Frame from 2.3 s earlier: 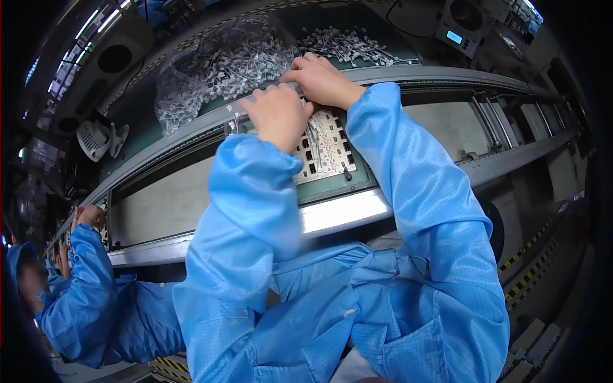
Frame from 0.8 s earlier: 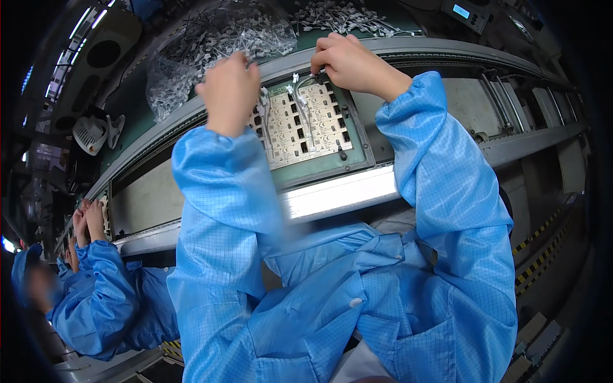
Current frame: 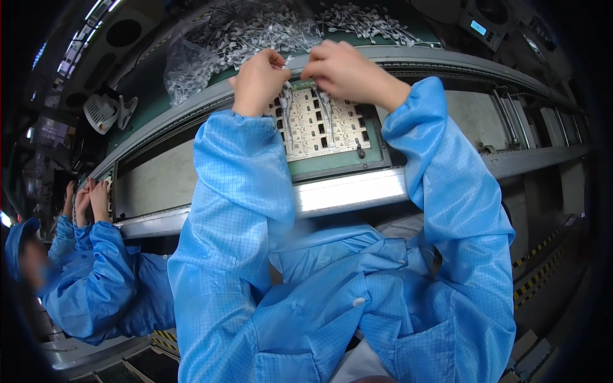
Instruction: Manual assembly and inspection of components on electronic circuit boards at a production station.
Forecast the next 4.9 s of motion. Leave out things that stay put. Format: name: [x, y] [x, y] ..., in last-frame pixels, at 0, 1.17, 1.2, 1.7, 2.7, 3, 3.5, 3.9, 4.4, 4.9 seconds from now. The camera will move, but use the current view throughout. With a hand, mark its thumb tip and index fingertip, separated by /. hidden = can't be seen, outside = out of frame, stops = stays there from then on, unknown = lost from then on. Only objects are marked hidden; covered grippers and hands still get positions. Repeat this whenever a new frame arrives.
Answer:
left hand: [286, 74]/[281, 65] [295, 80]/[302, 73] [294, 79]/[302, 72] [244, 56]/[245, 51] [267, 86]/[270, 77] [257, 89]/[261, 83] [253, 89]/[269, 84] [244, 94]/[259, 87] [245, 115]/[250, 111] [250, 119]/[255, 114]
right hand: [320, 76]/[308, 76] [321, 64]/[305, 61] [323, 61]/[307, 58] [332, 62]/[310, 64] [330, 67]/[323, 67] [328, 65]/[319, 64] [339, 62]/[326, 63] [355, 87]/[337, 91] [364, 98]/[344, 98] [366, 141]/[347, 137]

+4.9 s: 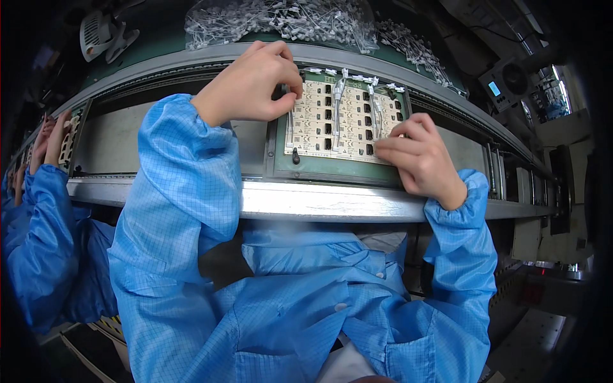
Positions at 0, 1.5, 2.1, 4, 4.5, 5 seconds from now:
green carrier with cream circuit board panel: [345, 124] [418, 135] [509, 167] [543, 182] [548, 188] [548, 188]
left hand: [289, 96]/[293, 92] [276, 59]/[278, 59] [270, 117]/[270, 104] unknown
right hand: [396, 160]/[383, 151] [333, 156]/[338, 151] [492, 160]/[501, 142] [533, 204]/[550, 204] unknown

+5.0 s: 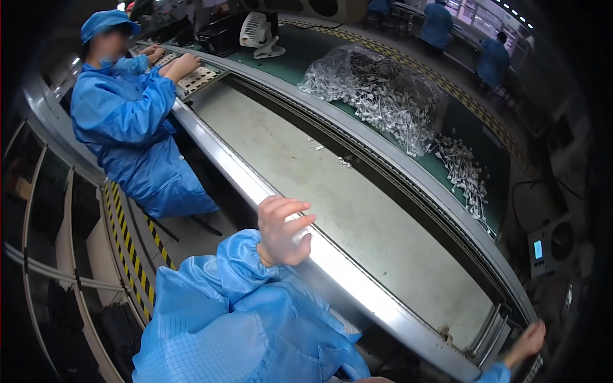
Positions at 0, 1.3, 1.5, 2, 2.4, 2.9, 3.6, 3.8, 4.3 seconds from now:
short white wire with connectors: hidden [491, 211] [518, 208] [515, 213] [503, 195] [410, 178] [399, 168] [402, 166] [400, 161]
short white wire with connectors: hidden hidden hidden [474, 143] [445, 177] [426, 176] [419, 150] [422, 148] [418, 143]
short white wire with connectors: hidden hidden hidden hidden [461, 211] [457, 215] [478, 178] hidden hidden
left hand: [304, 235]/[311, 218] [453, 202]/[460, 192] [451, 190]/[454, 187] [478, 132]/[480, 132] [429, 173]/[428, 174] [416, 170]/[418, 182] [404, 159]/[410, 170] [407, 161]/[412, 171] [404, 156]/[410, 166]
right hand: [534, 314]/[539, 308] [501, 219]/[503, 217] [518, 217]/[520, 218] [515, 220]/[517, 221] [499, 198]/[504, 201] [404, 212]/[409, 206] [474, 192]/[474, 200] [478, 175]/[479, 178] [500, 191]/[498, 182]

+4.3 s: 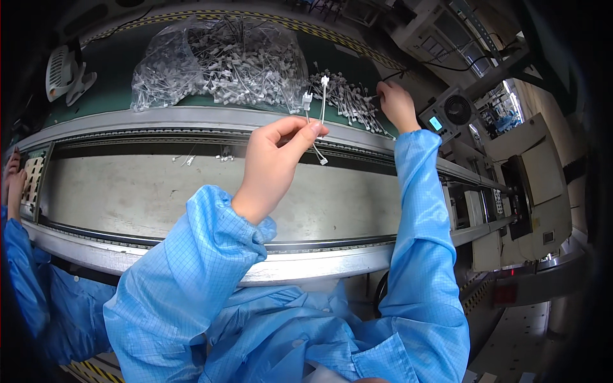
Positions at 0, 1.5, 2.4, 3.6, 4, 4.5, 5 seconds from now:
short white wire with connectors: [311, 132] [313, 138] [323, 142] [323, 142] [326, 140] [330, 144] [334, 147]
short white wire with connectors: [323, 105] [329, 111] [338, 115] [342, 115] [342, 110] [346, 115] [351, 121]
left hand: [316, 126]/[322, 131] [318, 131]/[325, 138] [330, 137]/[336, 143] stops
right hand: [384, 98]/[378, 92] [320, 97]/[321, 74] [332, 93]/[329, 75] [340, 68]/[349, 71] [333, 71]/[342, 74] [347, 58]/[351, 66] [382, 94]/[381, 90]

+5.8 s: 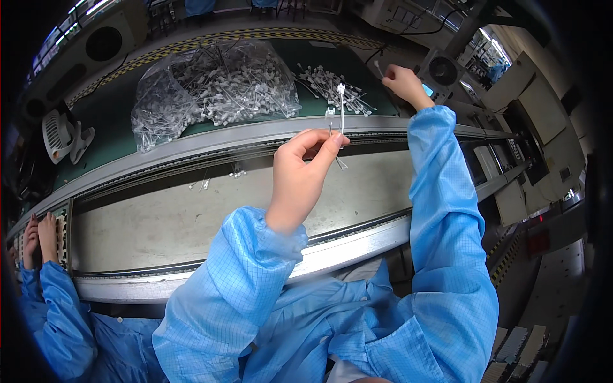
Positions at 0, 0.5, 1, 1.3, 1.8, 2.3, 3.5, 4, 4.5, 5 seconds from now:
short white wire with connectors: [332, 142] [334, 143] [331, 145] [332, 145] [331, 144] [336, 146] [338, 147] [339, 148] [335, 148] [341, 153]
short white wire with connectors: [342, 112] [343, 115] [343, 117] [344, 117] [342, 116] [345, 118] [346, 119] [348, 121] [344, 121] [350, 125]
left hand: [339, 138]/[343, 141] [340, 141]/[344, 146] [338, 142]/[342, 145] [340, 143]/[344, 146] [337, 141]/[342, 146] [342, 143]/[345, 146] [344, 143]/[346, 147] [344, 145]/[347, 149] [341, 147]/[343, 149] [346, 152]/[350, 152]
right hand: [383, 80]/[387, 77] [368, 95]/[361, 89] [371, 78]/[364, 77] [377, 77]/[373, 77] [375, 98]/[368, 91] [379, 117]/[382, 113] [373, 102]/[365, 98] [366, 97]/[371, 97] [358, 87]/[358, 84] [377, 100]/[375, 94]

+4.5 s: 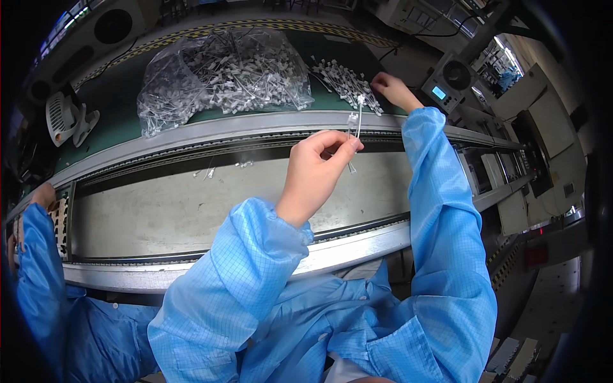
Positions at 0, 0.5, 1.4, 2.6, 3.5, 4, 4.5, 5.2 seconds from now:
green carrier with cream circuit board panel: [56, 225] [56, 225] [56, 225] [56, 225] [228, 202] [219, 202] stops
short white wire with connectors: [350, 145] [355, 150] [345, 156] [276, 178] [192, 143] [157, 128] [159, 122] hidden
short white wire with connectors: [360, 118] [366, 122] [369, 101] [356, 98] [331, 63] [277, 99] [239, 110] [206, 133]
left hand: [355, 143]/[358, 146] [361, 149]/[364, 150] [351, 149]/[357, 154] [258, 181]/[260, 165] [143, 200]/[149, 181] [155, 136]/[162, 127] [154, 129]/[162, 121] [157, 124]/[164, 123]
right hand: [373, 85]/[372, 82] [391, 100]/[389, 93] [362, 114]/[351, 118] [354, 117]/[346, 109] [338, 91]/[339, 88] [280, 103]/[271, 86] [254, 121]/[251, 117] [221, 154]/[221, 147]

